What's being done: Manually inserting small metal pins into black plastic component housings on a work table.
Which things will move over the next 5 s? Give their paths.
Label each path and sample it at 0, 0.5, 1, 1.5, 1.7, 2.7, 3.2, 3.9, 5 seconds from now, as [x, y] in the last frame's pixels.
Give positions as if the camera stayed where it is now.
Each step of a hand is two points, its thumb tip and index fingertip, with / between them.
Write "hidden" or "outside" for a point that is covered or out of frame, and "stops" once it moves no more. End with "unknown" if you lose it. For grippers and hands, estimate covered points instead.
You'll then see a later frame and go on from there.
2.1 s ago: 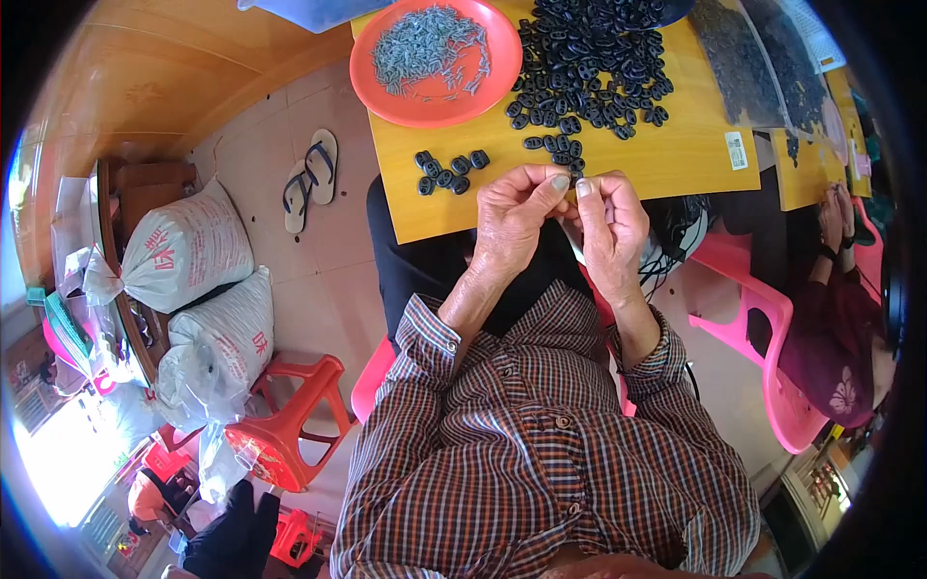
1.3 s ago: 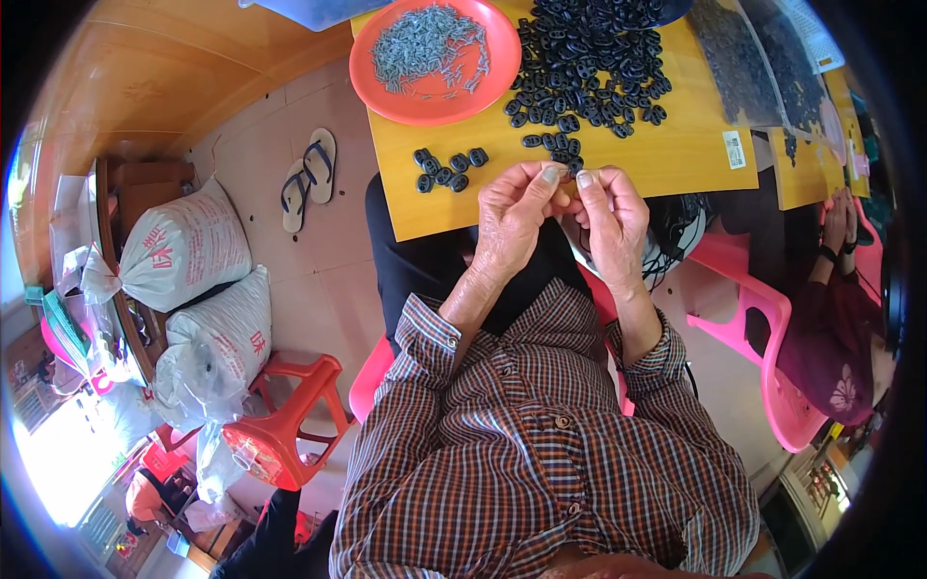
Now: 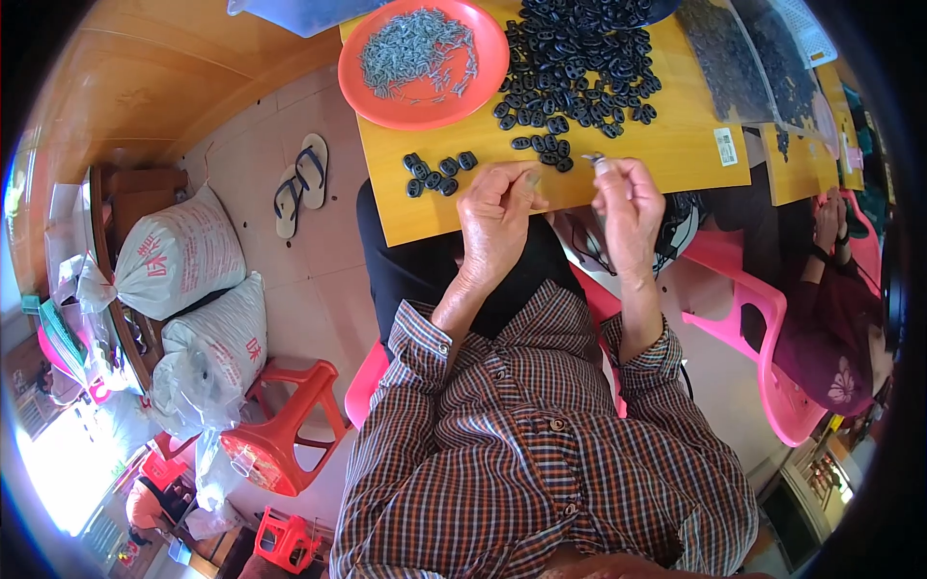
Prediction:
small black plastic insert: [597, 158] [612, 153] [609, 154] [608, 154] [601, 157] [575, 169] stops
left hand: [533, 177]/[537, 173] [568, 179]/[568, 159] [562, 190]/[560, 174] [549, 169]/[559, 158] [535, 165]/[551, 152] [544, 176]/[551, 152] [547, 176]/[554, 153] [546, 178]/[552, 150] [552, 184]/[558, 156]
right hand: [602, 168]/[599, 176] [621, 161]/[614, 167] [618, 159]/[613, 169] [620, 157]/[614, 169] [612, 160]/[608, 173] [582, 175]/[579, 184] [582, 176]/[580, 181] [580, 177]/[579, 184] [575, 179]/[577, 191]

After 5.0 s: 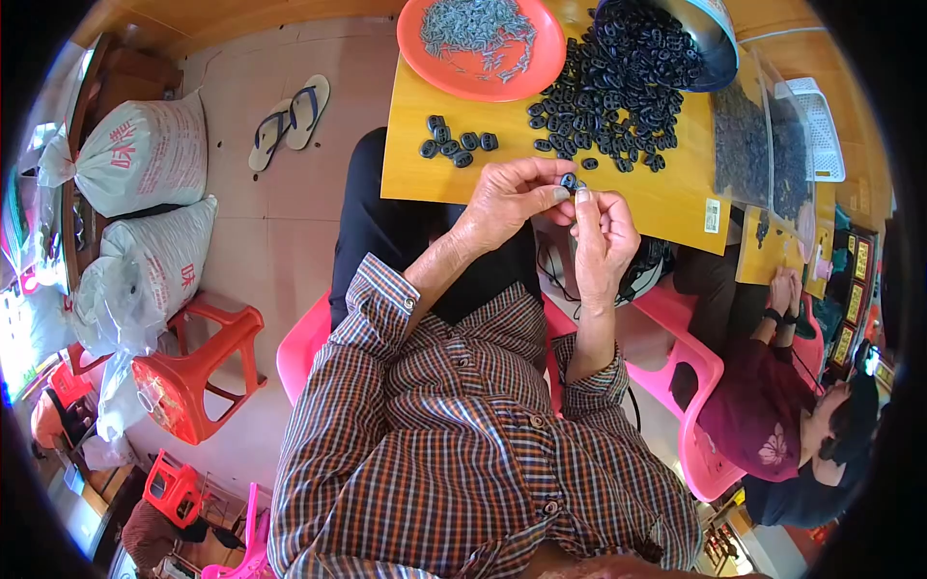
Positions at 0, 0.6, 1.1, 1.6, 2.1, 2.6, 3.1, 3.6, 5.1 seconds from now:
black oval plastic housing: [568, 181] [566, 185] [562, 189] [564, 194] [561, 190] [497, 159] [482, 155] [485, 154] [493, 137]
left hand: [558, 191]/[571, 169] [556, 194]/[569, 176] [554, 198]/[567, 182] [554, 200]/[566, 186] [555, 202]/[565, 189] [494, 173]/[490, 152] [476, 168]/[475, 143] [485, 167]/[479, 143] [558, 177]/[566, 177]
right hand: [584, 193]/[580, 204] [584, 195]/[579, 203] [581, 198]/[578, 205] [576, 201]/[572, 207] [571, 197]/[571, 208] [587, 188]/[587, 192] [611, 177]/[615, 172] [612, 167]/[620, 162] [580, 180]/[578, 179]

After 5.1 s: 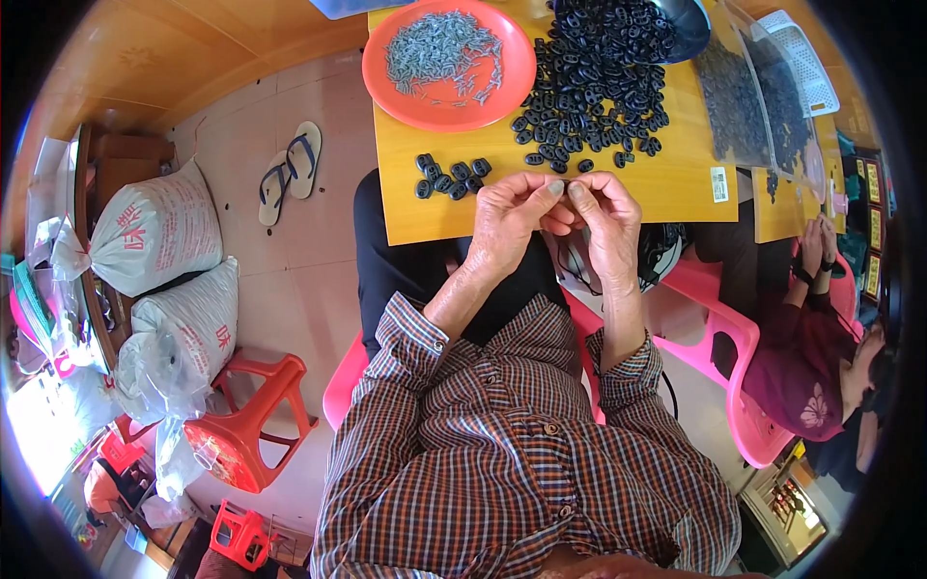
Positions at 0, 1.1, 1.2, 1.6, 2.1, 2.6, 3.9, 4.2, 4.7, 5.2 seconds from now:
left hand: [555, 188]/[563, 185] [513, 158]/[503, 136] [488, 141]/[469, 109] [482, 139]/[459, 105] [457, 134]/[454, 116] [455, 137]/[451, 114] [483, 133]/[464, 117] [483, 128]/[466, 118] [486, 124]/[473, 120] [502, 146]/[500, 140]

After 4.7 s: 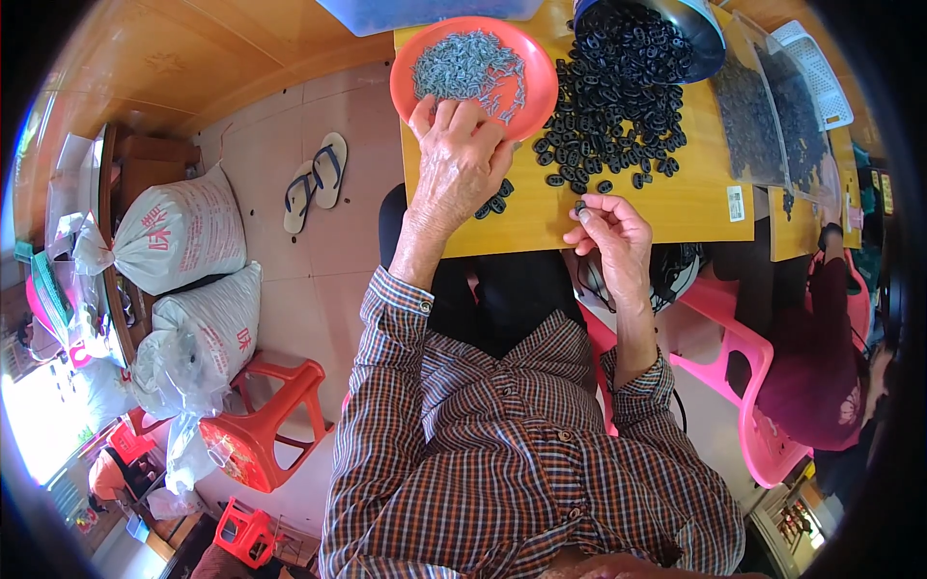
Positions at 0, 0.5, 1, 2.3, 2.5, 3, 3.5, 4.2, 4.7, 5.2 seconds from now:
small black plastic insert: [585, 205] [589, 203] [585, 212] [584, 210] [582, 211] [580, 210] [581, 210] [582, 211] [621, 196] [616, 198]
left hand: [510, 144]/[498, 140] [525, 167]/[523, 162] [556, 196]/[569, 206] [566, 205]/[576, 208] [567, 206]/[577, 209] [565, 204]/[572, 207] [566, 204]/[573, 208] [568, 206]/[577, 211] [564, 200]/[563, 188] [576, 198]/[578, 182]

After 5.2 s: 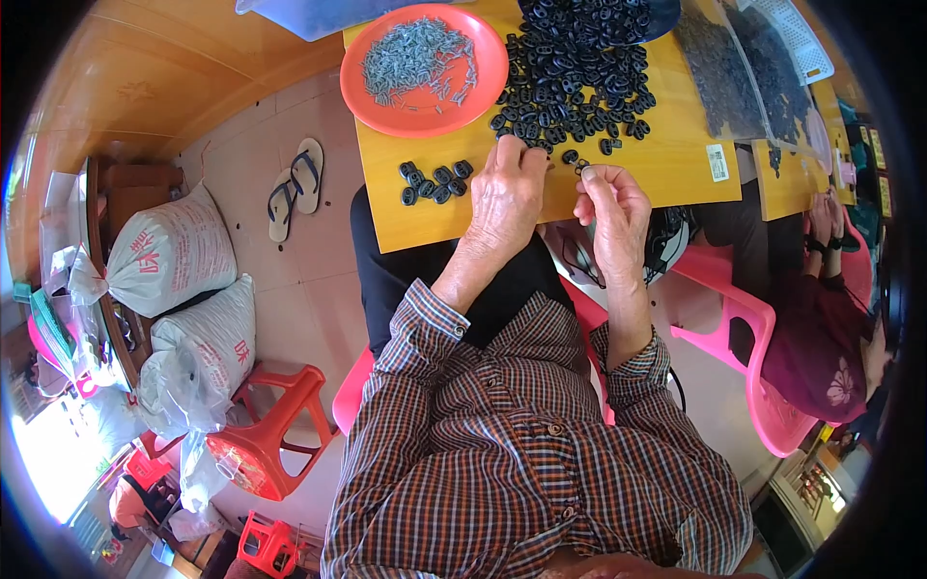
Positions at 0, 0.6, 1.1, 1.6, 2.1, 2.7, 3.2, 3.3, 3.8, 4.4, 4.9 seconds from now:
small black plastic insert: [582, 166] [565, 174] [568, 173] [566, 175] [565, 177] [557, 180] stops
black oval plastic housing: [525, 162] [537, 172] [538, 176] [548, 183] [536, 175] [532, 173] [535, 174] [534, 175] [537, 178] stops
left hand: [542, 172]/[542, 156] [533, 184]/[534, 162] [537, 188]/[538, 167] [542, 190]/[546, 173] [536, 189]/[536, 168] [532, 188]/[532, 159] [534, 192]/[533, 160] [535, 191]/[534, 159] [537, 194]/[538, 162] stops
right hand: [592, 173]/[585, 179] [576, 178]/[571, 182] [578, 177]/[572, 181] [575, 178]/[568, 179] [575, 181]/[571, 187] [566, 186]/[564, 191] stops

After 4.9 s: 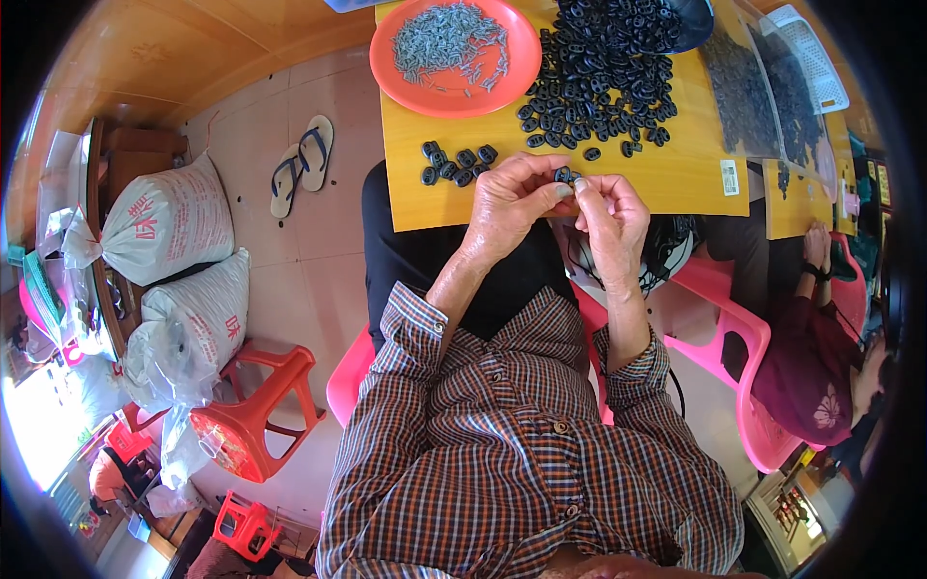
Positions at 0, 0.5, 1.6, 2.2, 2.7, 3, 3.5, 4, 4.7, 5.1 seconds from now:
black oval plastic housing: [562, 175] [563, 175] [563, 189] [565, 192] [531, 196] [468, 180] [384, 163] hidden hidden hidden
bunch of assembled black plastic pieces: [453, 165] [453, 165] [453, 165] [453, 165] [453, 165] [453, 165] [422, 165] [383, 98] [324, 2] hidden
left hand: [563, 190]/[565, 161] [563, 189]/[566, 161] [560, 201]/[566, 177] [562, 205]/[569, 181] [529, 204]/[531, 185] [361, 165]/[366, 158] [367, 143]/[391, 130] [359, 162]/[377, 144] outside outside
right hand: [582, 185]/[580, 189] [582, 184]/[579, 191] [577, 193]/[575, 199] [579, 193]/[575, 201] [562, 192]/[556, 177] [495, 193]/[509, 147] [435, 189]/[450, 131] [381, 189]/[374, 156] [417, 215]/[414, 201] [439, 248]/[437, 234]

